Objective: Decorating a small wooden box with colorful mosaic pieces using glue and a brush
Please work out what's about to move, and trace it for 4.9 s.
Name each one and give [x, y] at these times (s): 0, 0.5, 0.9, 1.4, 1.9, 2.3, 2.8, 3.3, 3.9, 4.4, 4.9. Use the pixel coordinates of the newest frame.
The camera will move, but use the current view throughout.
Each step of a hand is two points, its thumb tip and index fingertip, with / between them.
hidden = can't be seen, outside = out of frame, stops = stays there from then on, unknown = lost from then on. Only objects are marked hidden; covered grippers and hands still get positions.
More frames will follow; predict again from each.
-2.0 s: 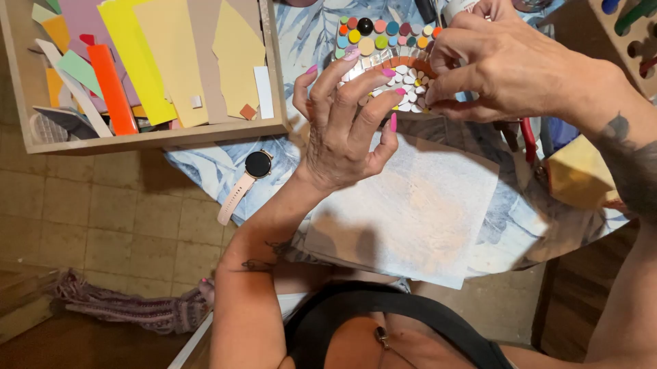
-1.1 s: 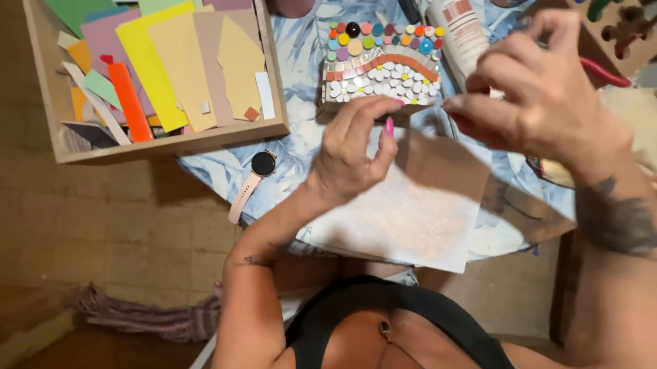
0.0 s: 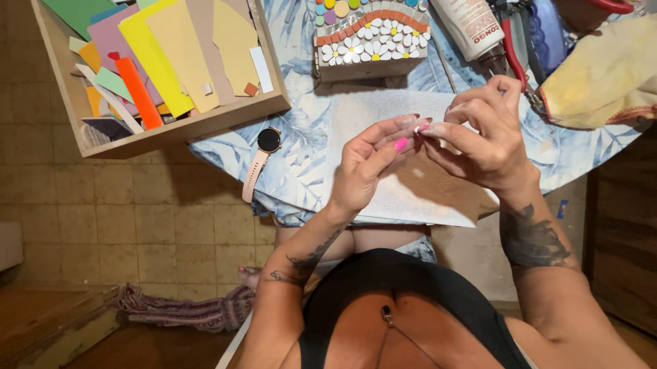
small white mosaic tile: [417, 129] [413, 132] [407, 128] [409, 132] [411, 138] [410, 142] [401, 149] hidden hidden [400, 155] [397, 157]
left hand: [401, 145]/[413, 121] [404, 139]/[409, 126] [397, 135]/[400, 118] [402, 139]/[398, 122] [413, 147]/[408, 127] [407, 152]/[409, 137] [399, 161]/[403, 147] [382, 185]/[377, 167] [385, 192]/[381, 171] [391, 167]/[397, 147] [392, 165]/[397, 152]
right hand: [422, 133]/[425, 124] [414, 134]/[428, 125] [417, 133]/[432, 119] [419, 129]/[411, 155] [419, 132]/[410, 144] [419, 137]/[408, 152] [408, 145]/[398, 160] [404, 148]/[412, 152] [449, 158]/[451, 151] [406, 155]/[406, 165] [404, 155]/[400, 167]

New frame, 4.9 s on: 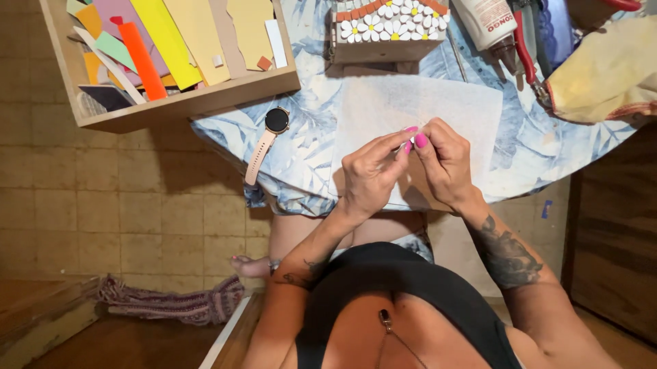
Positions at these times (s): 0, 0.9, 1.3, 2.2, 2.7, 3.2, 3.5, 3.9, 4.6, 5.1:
small white mosaic tile: [413, 139] hidden hidden [411, 137] [404, 139] hidden hidden hidden [389, 119] [401, 130]
left hand: [408, 147]/[415, 133] [388, 164]/[387, 138] [390, 163]/[386, 139] [404, 148]/[412, 129] [401, 146]/[408, 129] [381, 162]/[379, 141] [379, 164]/[380, 144] [380, 167]/[380, 144] [379, 163]/[376, 141] [390, 153]/[392, 124]
right hand: [420, 137]/[414, 151] [394, 100]/[411, 103] [428, 159]/[427, 150] [417, 136]/[413, 149] [408, 135]/[405, 150] [400, 138]/[410, 141] [364, 108]/[374, 109] [401, 138]/[411, 136] [406, 118]/[408, 111] [416, 118]/[418, 113]

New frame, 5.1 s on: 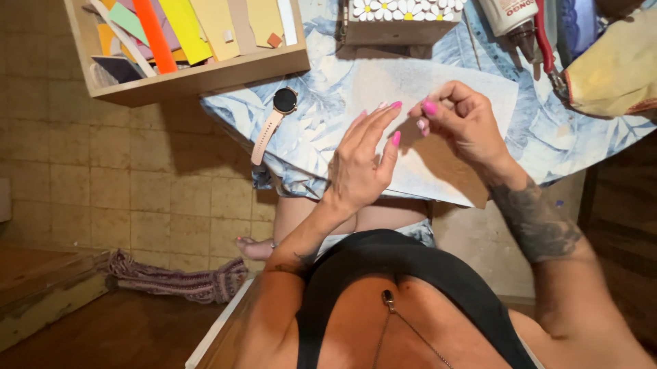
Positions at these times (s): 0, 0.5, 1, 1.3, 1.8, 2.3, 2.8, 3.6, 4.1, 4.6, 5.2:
small white mosaic tile: [410, 116] [424, 130] [421, 132] [423, 133] [422, 134] [422, 129] [422, 124] [419, 134] [419, 134] hidden hidden
left hand: [397, 137]/[400, 108] [414, 140]/[421, 131] [416, 138]/[419, 132] [420, 140]/[423, 133] [418, 142]/[422, 135] [417, 138]/[421, 128] [418, 134]/[423, 114] [416, 142]/[422, 127] [412, 145]/[418, 131] [406, 145]/[411, 132] [399, 159]/[398, 136]
right hand: [425, 104]/[428, 99] [425, 131]/[451, 103] [423, 135]/[447, 100] [424, 137]/[446, 102] [424, 137]/[442, 104] [423, 128]/[421, 123] [428, 121]/[432, 114] [421, 127]/[409, 144] [422, 130]/[412, 144] [418, 132]/[409, 147] [411, 92]/[424, 92]

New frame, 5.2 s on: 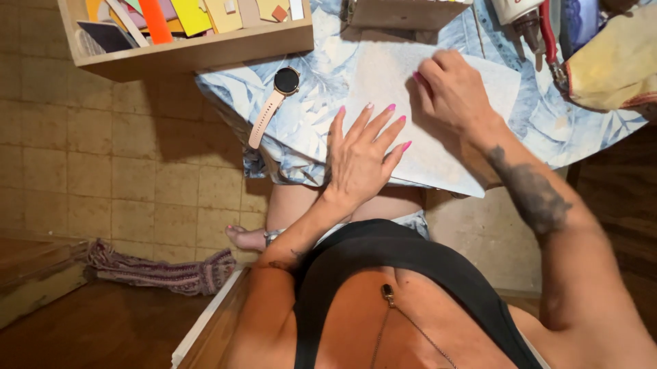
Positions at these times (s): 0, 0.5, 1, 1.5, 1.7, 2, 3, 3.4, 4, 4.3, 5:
small white mosaic tile: hidden hidden hidden [431, 115] [431, 115] [431, 117] [439, 126] [445, 123] [452, 113] [463, 118] [465, 128]
white glue bottle with brown nozzle: [516, 7] [516, 7] [516, 7] [516, 7] [516, 7] [516, 7] [516, 7] [516, 7] [587, 33] [633, 50] [636, 80]
left hand: [404, 143]/[404, 120] [402, 151]/[401, 126] [405, 150]/[403, 126] [423, 129]/[432, 108] [424, 128]/[433, 109] [424, 126]/[432, 108] [439, 136]/[437, 126] [443, 128]/[444, 122] [455, 121]/[451, 107] [467, 127]/[463, 113] [465, 135]/[464, 122]
right hand: [416, 77]/[429, 78] [418, 101]/[430, 109] [446, 145]/[443, 133] [437, 110]/[433, 130] [437, 112]/[431, 131] [442, 114]/[430, 132] [448, 124]/[447, 122] [469, 117]/[465, 108] unknown

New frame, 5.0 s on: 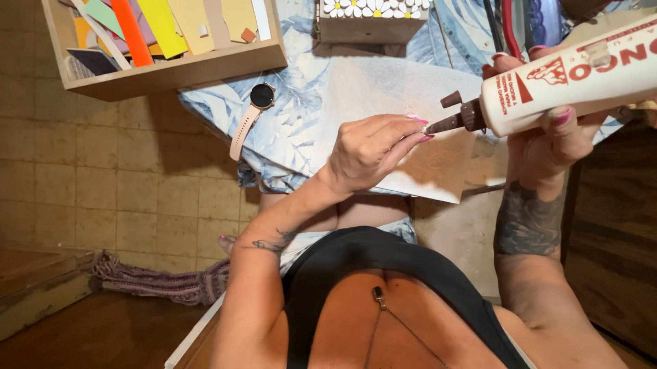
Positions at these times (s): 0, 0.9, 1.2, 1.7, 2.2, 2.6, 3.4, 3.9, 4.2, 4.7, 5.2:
small white mosaic tile: [424, 130] [424, 131] [424, 129] [427, 119] [413, 76] [417, 77] [422, 80] [422, 84] [422, 85] [447, 41] [412, 7]
white glue bottle with brown nozzle: [580, 79] [582, 96] [585, 34] outside outside stops
left hand: [425, 137]/[422, 125] [428, 141]/[423, 130] [428, 139]/[425, 128] [420, 114]/[417, 114] [404, 73]/[412, 83] [412, 75]/[411, 83] [383, 67]/[425, 90] [385, 72]/[426, 88] [386, 74]/[425, 87] [420, 101]/[425, 107] [419, 121]/[399, 99]
right hand: [561, 112]/[558, 51] [548, 128]/[585, 58] [577, 42]/outside outside [423, 74]/[422, 71] [426, 73]/[425, 72] [428, 81]/[435, 76] [427, 80]/[435, 77] [425, 82]/[435, 79] [449, 38]/[461, 32] [416, 4]/outside

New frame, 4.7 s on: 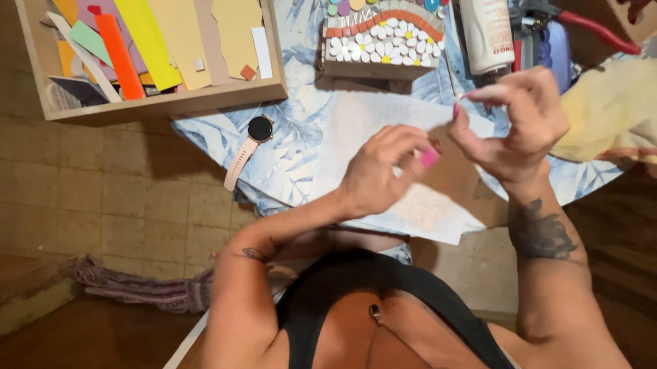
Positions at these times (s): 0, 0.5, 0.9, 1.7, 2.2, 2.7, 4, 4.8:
small white mosaic tile: [458, 99] [423, 58] [421, 53] [419, 53] [418, 54] [419, 53] hidden hidden
left hand: [428, 161]/[432, 160] [425, 175]/[405, 148] [421, 166]/[398, 144] [422, 161]/[396, 141] [422, 158]/[396, 140] stops
right hand: [460, 96]/[474, 93] [428, 55]/[437, 47] [424, 52]/[431, 44] [423, 50]/[427, 44] [424, 51]/[426, 45] [425, 51]/[427, 46] stops

